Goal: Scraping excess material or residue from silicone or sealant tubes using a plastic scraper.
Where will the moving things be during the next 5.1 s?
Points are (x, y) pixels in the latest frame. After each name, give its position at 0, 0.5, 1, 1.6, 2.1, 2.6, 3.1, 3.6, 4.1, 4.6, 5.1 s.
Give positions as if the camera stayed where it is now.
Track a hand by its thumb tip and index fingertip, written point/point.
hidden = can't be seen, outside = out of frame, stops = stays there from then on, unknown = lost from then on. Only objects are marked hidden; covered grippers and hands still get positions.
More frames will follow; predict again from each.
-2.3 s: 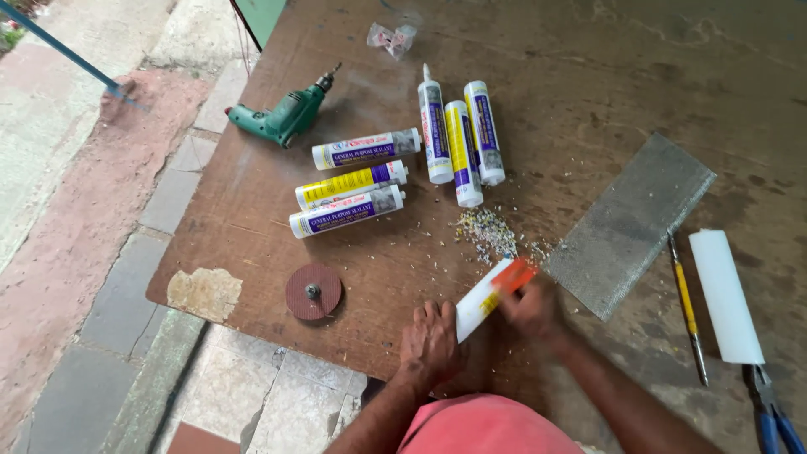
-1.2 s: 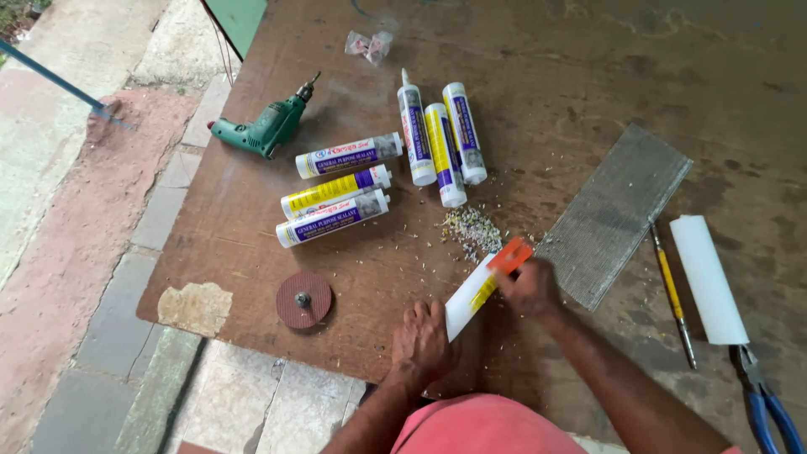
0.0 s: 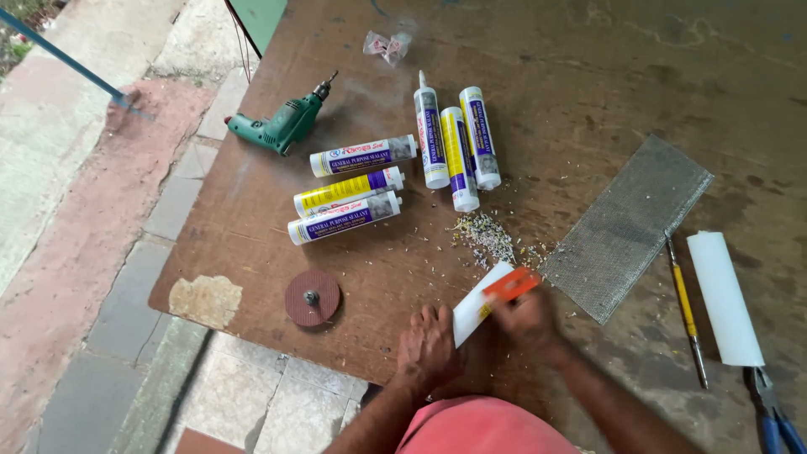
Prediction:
orange plastic scraper: (511, 285) (503, 304) (503, 298) (515, 278) (503, 268) (535, 260) (524, 289) (561, 258) (552, 265) (551, 273) (561, 262)
right hand: (499, 294)/(498, 288) (491, 308)/(490, 303) (493, 302)/(493, 297) (498, 288)/(500, 283) (498, 279)/(506, 289) (514, 281)/(516, 277) (503, 301)/(502, 297) (538, 271)/(539, 275) (528, 280)/(531, 277) (525, 286)/(525, 283) (539, 275)/(542, 274)

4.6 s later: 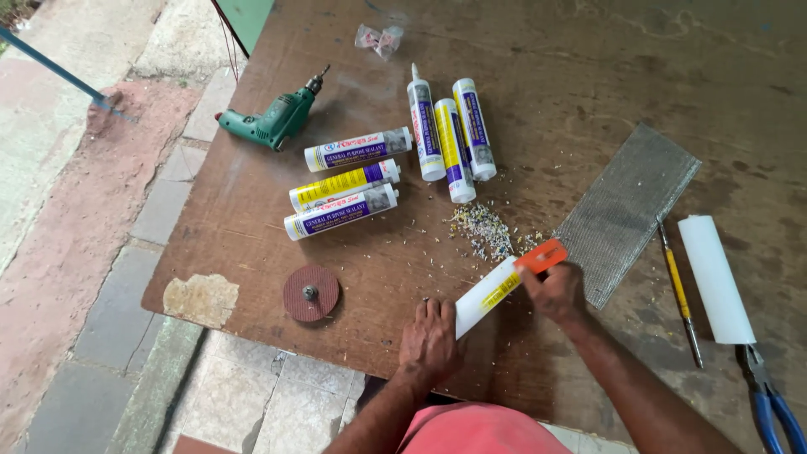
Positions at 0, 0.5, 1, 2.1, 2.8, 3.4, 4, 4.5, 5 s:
orange plastic scraper: (542, 257) (552, 246) (546, 255) (555, 257) (543, 269) (505, 298) (533, 280) (512, 279) (514, 296)
right hand: (518, 271)/(517, 268) (531, 260)/(533, 258) (519, 270)/(523, 271) (530, 269)/(529, 267) (516, 277)/(514, 273) (497, 298)/(495, 291) (513, 285)/(512, 278) (500, 289)/(501, 285) (492, 302)/(491, 297)

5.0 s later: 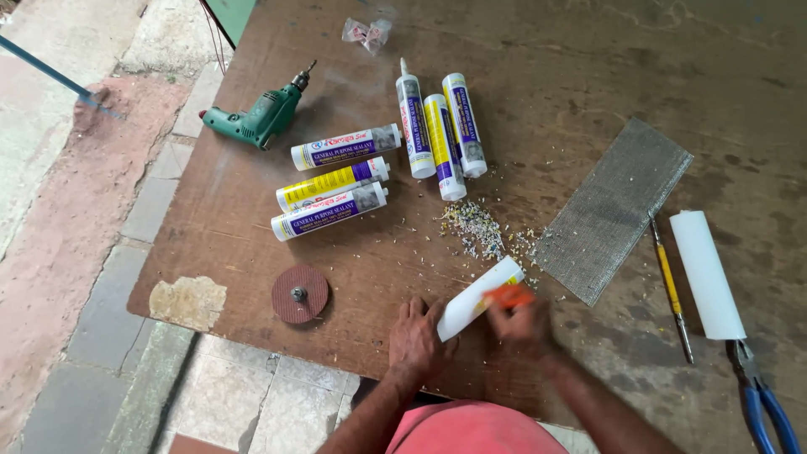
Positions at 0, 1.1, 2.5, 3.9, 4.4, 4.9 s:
orange plastic scraper: (508, 296) (533, 280) (495, 308) (554, 265) (561, 273) (550, 275)
right hand: (486, 304)/(485, 298) (508, 286)/(506, 282) (484, 309)/(485, 301) (527, 273)/(527, 272) (532, 277)/(534, 276) (520, 283)/(517, 277)

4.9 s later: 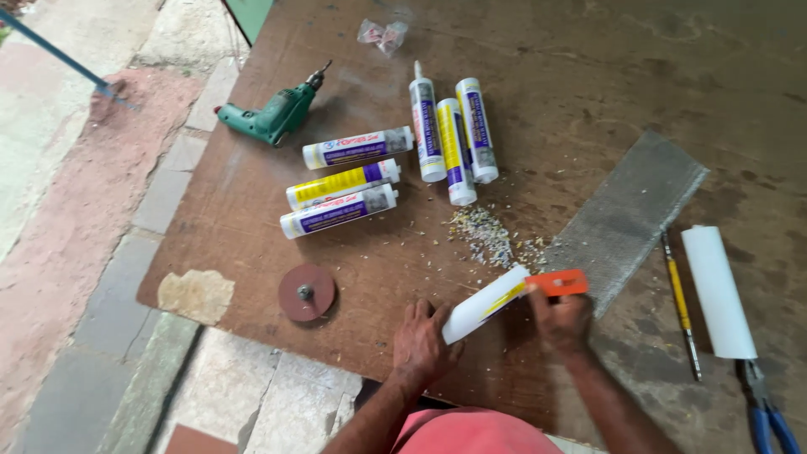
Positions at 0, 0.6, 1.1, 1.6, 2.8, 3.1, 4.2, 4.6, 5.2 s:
orange plastic scraper: (556, 284) (578, 271) (570, 275) (565, 286) (520, 305) (579, 271) (550, 293) (571, 268) (563, 276)
left hand: (456, 345)/(447, 307) (454, 346)/(446, 304) (455, 349)/(447, 310) (457, 346)/(447, 307) (456, 347)/(447, 309) (453, 348)/(445, 308) (472, 338)/(468, 293) stops
right hand: (525, 291)/(522, 285) (543, 275)/(543, 274) (539, 278)/(537, 276) (536, 287)/(535, 283) (507, 302)/(505, 297) (547, 277)/(547, 277) (521, 296)/(520, 291) (546, 277)/(548, 275) (541, 283)/(540, 283)

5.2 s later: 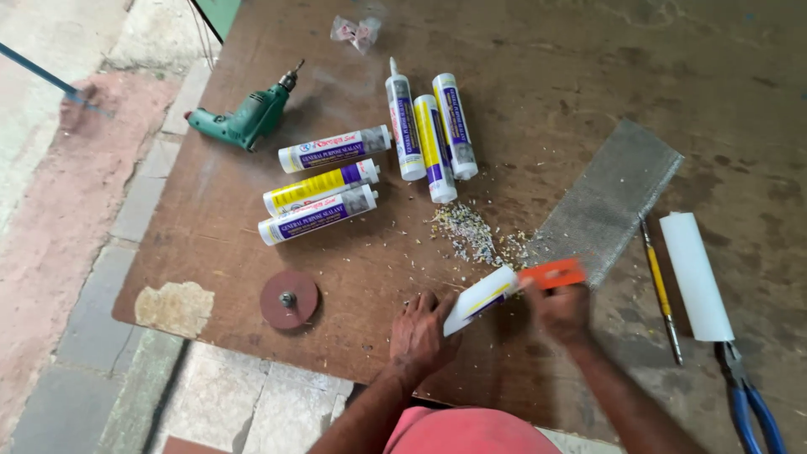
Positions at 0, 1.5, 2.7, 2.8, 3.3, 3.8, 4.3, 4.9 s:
orange plastic scraper: (551, 275) (497, 318) (536, 292) (557, 281) (572, 278) (602, 273) (557, 285) (590, 297)
left hand: (459, 341)/(456, 298) (460, 341)/(451, 303) (460, 341)/(451, 301) (461, 340)/(452, 302) (460, 339)/(450, 301) (459, 340)/(451, 302) (510, 318)/(498, 297) (461, 282)/(463, 258)
right hand: (530, 283)/(529, 282) (482, 315)/(484, 311) (513, 295)/(514, 290) (524, 288)/(524, 284) (539, 283)/(542, 284) (569, 272)/(570, 273) (542, 291)/(531, 292) (561, 306)/(553, 300)

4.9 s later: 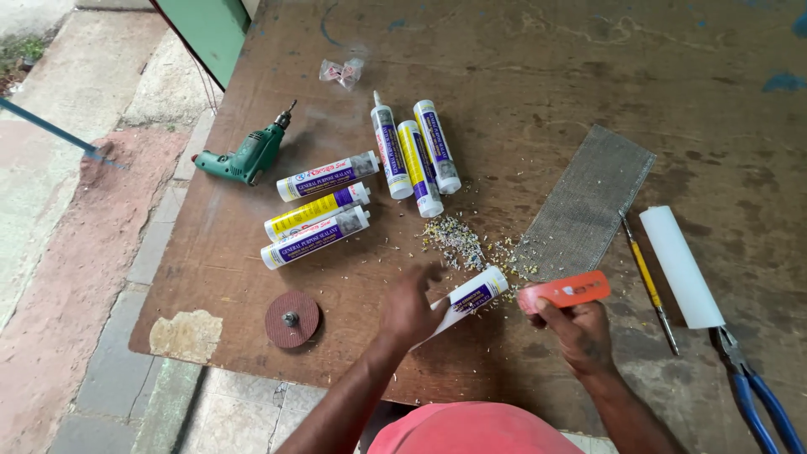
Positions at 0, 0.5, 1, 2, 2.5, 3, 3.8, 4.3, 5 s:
orange plastic scraper: (565, 293) (535, 293) (467, 323) (495, 304) (524, 283) (549, 274) (495, 301) (517, 281) (568, 255)
white sealant tube with partly scraped label: (456, 306) (470, 314) (476, 315) (474, 311) (473, 315) stops
left hand: (443, 289)/(443, 266) (456, 350)/(440, 317) (453, 352)/(439, 318) stops
right hand: (539, 304)/(532, 299) (516, 302)/(511, 301) (455, 332)/(456, 325) (483, 308)/(487, 303) (503, 292)/(504, 291) (520, 283)/(525, 280) (479, 310)/(480, 306) (504, 292)/(505, 288) (540, 268)/(550, 270)

